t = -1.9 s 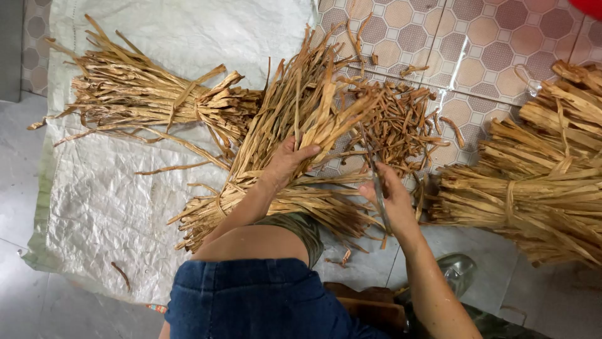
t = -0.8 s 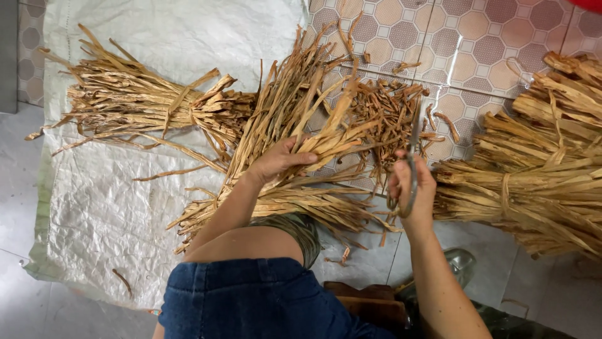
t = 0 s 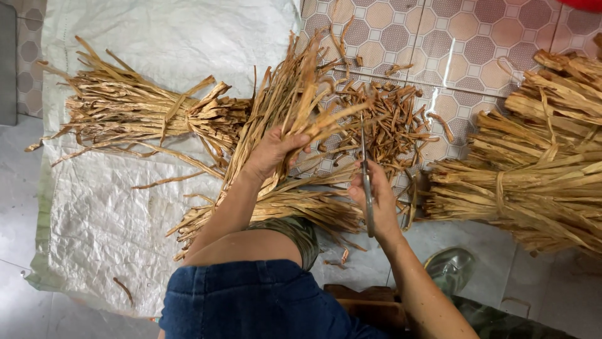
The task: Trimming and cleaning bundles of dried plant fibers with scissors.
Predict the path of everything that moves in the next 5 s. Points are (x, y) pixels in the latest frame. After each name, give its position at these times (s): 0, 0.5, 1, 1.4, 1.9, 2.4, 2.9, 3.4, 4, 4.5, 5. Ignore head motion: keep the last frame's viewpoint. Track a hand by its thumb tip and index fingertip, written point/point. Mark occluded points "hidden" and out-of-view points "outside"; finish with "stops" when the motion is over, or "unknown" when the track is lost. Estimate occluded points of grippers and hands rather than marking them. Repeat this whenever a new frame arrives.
metal scissors: (365, 168) (376, 169) (383, 159) (357, 180) (378, 161) (364, 178) (423, 145) (452, 144) (421, 160) (393, 168) (402, 157)
left hand: (306, 135)/(309, 131) (295, 138)/(300, 136) (300, 148)/(305, 147) (287, 146)/(296, 147) (296, 158)/(305, 154) (296, 164)/(305, 163) (300, 167)/(308, 168) (326, 173)/(328, 176) (329, 169)/(331, 175) (332, 169)/(334, 171) (339, 169)/(340, 170)
right hand: (349, 189)/(358, 164) (367, 181)/(366, 165) (373, 175)/(369, 164) (362, 193)/(343, 183) (364, 181)/(367, 163) (368, 180)/(346, 170) (402, 162)/(411, 139) (432, 154)/(435, 146) (403, 178)/(405, 161) (381, 185)/(384, 170) (385, 165)/(388, 158)

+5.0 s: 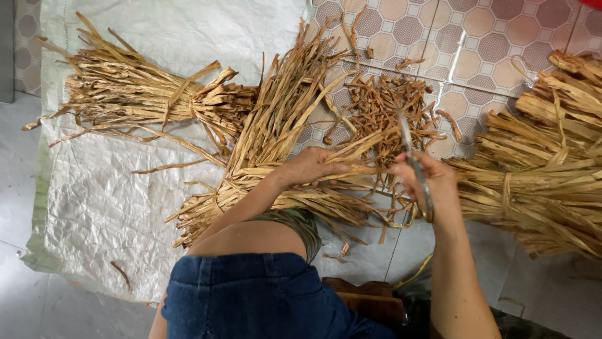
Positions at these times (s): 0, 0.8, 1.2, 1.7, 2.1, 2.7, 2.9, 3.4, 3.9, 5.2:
metal scissors: (412, 160) (418, 148) (412, 148) (379, 155) (332, 158) (333, 204) (336, 204) (344, 200) (369, 173) (352, 162)
fanned tied bundle of long dried fibers: (278, 159) (277, 153) (267, 168) (267, 168) (266, 164) (268, 148) (269, 148) (272, 156) stops
single dried fiber strand: hidden hidden (275, 94) (151, 135) hidden hidden hidden hidden hidden hidden
left hand: (347, 169)/(346, 170) (319, 164)/(304, 156) (237, 45)/(251, 34) (98, 122)/(115, 123) (300, 144)/(300, 134) (306, 142)/(276, 108) (294, 130)/(282, 117) (331, 158)/(326, 157) (314, 125)/(301, 134) (307, 127)/(314, 133)
right hand: (395, 168)/(397, 161) (401, 153)/(403, 148) (397, 156)/(397, 151) (361, 167)/(366, 159) (335, 179)/(338, 152) (332, 212)/(337, 208) (336, 214)/(339, 207) (345, 210)/(341, 192) (358, 189)/(372, 165) (340, 182)/(354, 159)

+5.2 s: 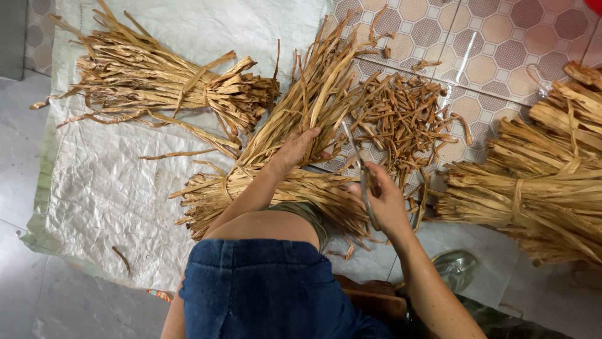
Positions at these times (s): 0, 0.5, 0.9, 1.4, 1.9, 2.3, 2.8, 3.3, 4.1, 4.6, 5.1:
metal scissors: (362, 169) (363, 169) (362, 170) (369, 166) (370, 171) (373, 171) (420, 173) (366, 186) (359, 172) (367, 180) (412, 167)
left hand: (319, 130)/(324, 136) (323, 135)/(324, 135) (323, 137)/(325, 133) (328, 146)/(328, 150) (329, 147)/(312, 148) (331, 149)/(321, 153) (322, 139)/(320, 142) (324, 141)/(325, 147) (337, 162)/(324, 169) (340, 162)/(341, 145) (338, 169)/(351, 152)
right hand: (350, 188)/(364, 166) (351, 189)/(368, 166) (348, 189)/(365, 166) (356, 184)/(373, 162) (357, 188)/(374, 166) (359, 188)/(374, 168) (406, 178)/(410, 168) (353, 201)/(360, 186) (342, 196)/(363, 169) (351, 190)/(361, 174) (400, 177)/(406, 166)

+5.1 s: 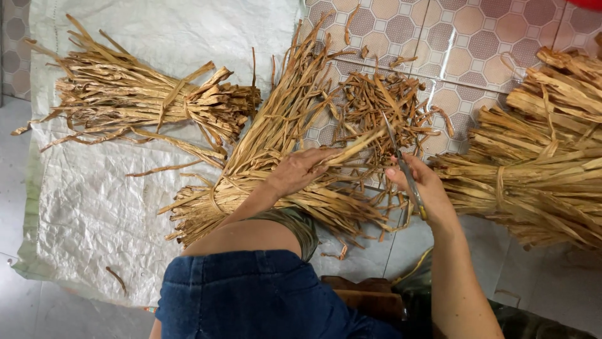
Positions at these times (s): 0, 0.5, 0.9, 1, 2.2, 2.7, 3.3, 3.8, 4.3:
metal scissors: (401, 160) (428, 156) (397, 138) (393, 135) (329, 208) (335, 208) (382, 165) (364, 161) (387, 156)
left hand: (328, 168)/(339, 150) (318, 171)/(324, 153) (314, 180)/(319, 162) (310, 182)/(313, 165) (301, 136)/(279, 117) (317, 183)/(312, 178) (308, 133)/(316, 141) (304, 135)/(316, 149) (312, 138)/(319, 156)
right hand: (389, 172)/(395, 159) (429, 151)/(421, 154) (411, 137)/(384, 142) (408, 130)/(381, 138) (330, 208)/(330, 206) (326, 212)/(329, 201) (369, 176)/(377, 161) (354, 173)/(364, 153) (372, 164)/(375, 152)

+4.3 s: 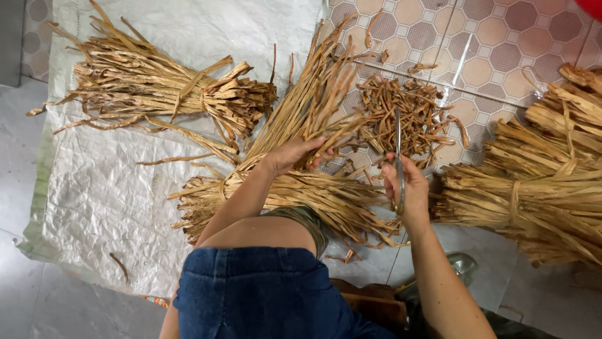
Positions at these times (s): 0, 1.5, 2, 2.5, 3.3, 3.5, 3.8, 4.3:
metal scissors: (398, 162) (404, 169) (387, 156) (396, 159) (329, 195) (331, 192) (332, 191) (356, 180)
fanned tied bundle of long dried fibers: (280, 168) (276, 165) (276, 168) (275, 169) (269, 160) (273, 161) (276, 164) (276, 166)
left hand: (325, 138)/(330, 156) (332, 147)/(327, 161) (335, 163)/(322, 170) (334, 162)/(330, 157) (319, 131)/(288, 110) (307, 138)/(298, 120) (327, 159)/(324, 136) (324, 139)/(320, 137)
right hand: (383, 169)/(386, 157) (390, 175)/(390, 169) (375, 165)/(378, 152) (379, 167)/(380, 165) (332, 206)/(330, 186) (333, 205)/(330, 185) (331, 201)/(331, 182) (349, 187)/(352, 170)

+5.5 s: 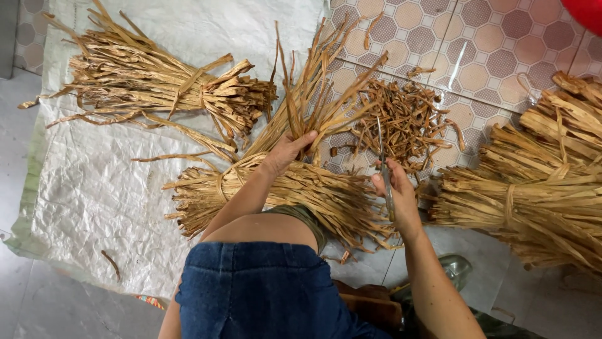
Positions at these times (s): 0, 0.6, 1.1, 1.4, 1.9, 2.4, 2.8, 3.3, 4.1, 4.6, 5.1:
metal scissors: (384, 165) (374, 161) (383, 161) (384, 159) (383, 160) (385, 160) (407, 161) (400, 167) (418, 146) (366, 155) (380, 164)
left hand: (316, 134)/(311, 146) (313, 141)/(317, 151) (314, 144)/(316, 154) (315, 142)/(318, 156) (315, 145)/(317, 157) (314, 144)/(316, 153) (306, 136)/(313, 146) (305, 133)/(312, 145) (302, 133)/(309, 145) (307, 137)/(312, 149) (313, 137)/(316, 146)
right hand: (374, 176)/(378, 161) (373, 170)/(363, 158) (371, 169)/(375, 155) (374, 167)/(375, 155) (382, 165)/(374, 157) (376, 168)/(376, 161) (409, 165)/(398, 159) (410, 176)/(390, 175) (420, 148)/(406, 148) (374, 150)/(353, 157) (375, 165)/(372, 167)

